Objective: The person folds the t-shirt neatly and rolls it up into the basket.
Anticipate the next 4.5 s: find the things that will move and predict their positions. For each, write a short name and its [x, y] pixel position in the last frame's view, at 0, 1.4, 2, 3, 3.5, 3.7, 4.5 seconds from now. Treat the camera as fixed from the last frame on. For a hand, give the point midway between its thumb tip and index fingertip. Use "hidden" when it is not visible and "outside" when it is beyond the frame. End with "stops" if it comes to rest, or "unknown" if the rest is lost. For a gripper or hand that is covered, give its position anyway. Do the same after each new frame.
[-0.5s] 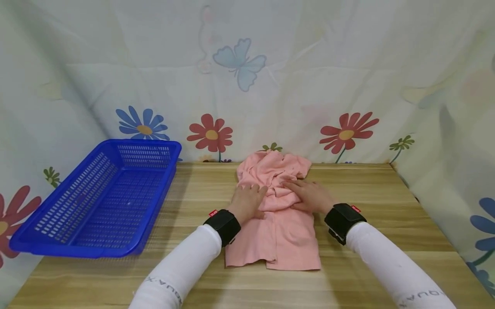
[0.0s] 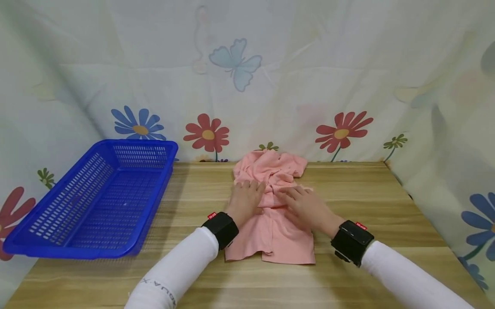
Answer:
left hand: [267, 195] [263, 225] [260, 230] [242, 235] [241, 235] [239, 237] [241, 231]
right hand: [283, 204] [284, 223] [285, 229] [299, 235] [299, 232] [301, 235] [306, 233]

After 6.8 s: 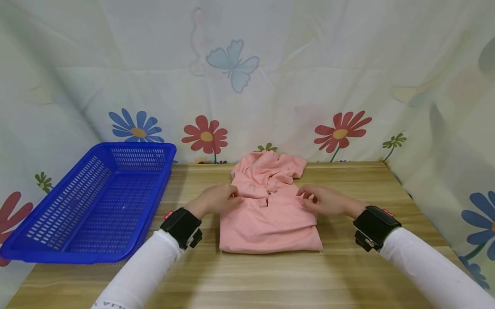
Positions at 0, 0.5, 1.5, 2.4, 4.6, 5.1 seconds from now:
left hand: [244, 199] [241, 198] [238, 197] [238, 195] [255, 233] [255, 241]
right hand: [302, 199] [307, 202] [310, 197] [307, 192] [292, 235] [293, 240]

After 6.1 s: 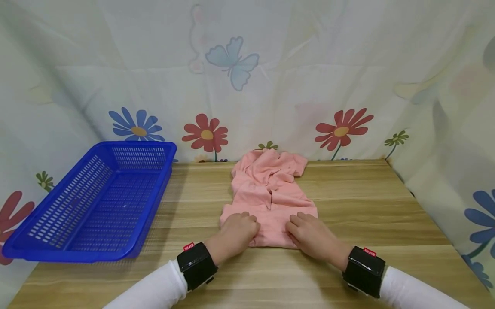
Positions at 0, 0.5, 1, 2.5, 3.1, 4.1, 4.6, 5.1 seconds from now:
left hand: [256, 233] [256, 234] [256, 235] [252, 223] [255, 228] [251, 227] [246, 226] [250, 221]
right hand: [291, 230] [291, 237] [292, 238] [295, 224] [295, 227] [296, 226] [297, 224] [295, 221]

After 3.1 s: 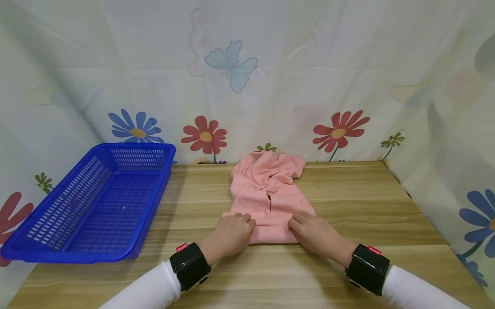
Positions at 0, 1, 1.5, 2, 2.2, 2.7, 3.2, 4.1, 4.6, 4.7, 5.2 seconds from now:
left hand: [253, 228] [250, 228] [245, 226] [249, 221] [250, 217] [251, 229] [248, 228] [246, 222] [251, 216] [252, 216] [254, 224]

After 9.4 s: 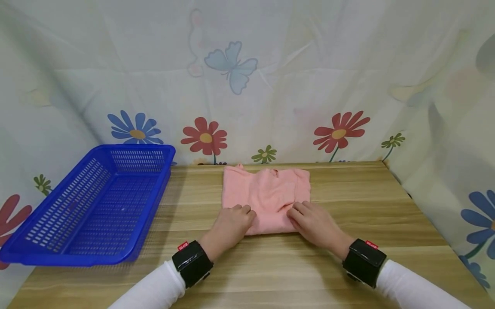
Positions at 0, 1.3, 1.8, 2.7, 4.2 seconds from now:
right hand: [291, 217] [292, 221] [292, 217] [290, 204] [290, 210]

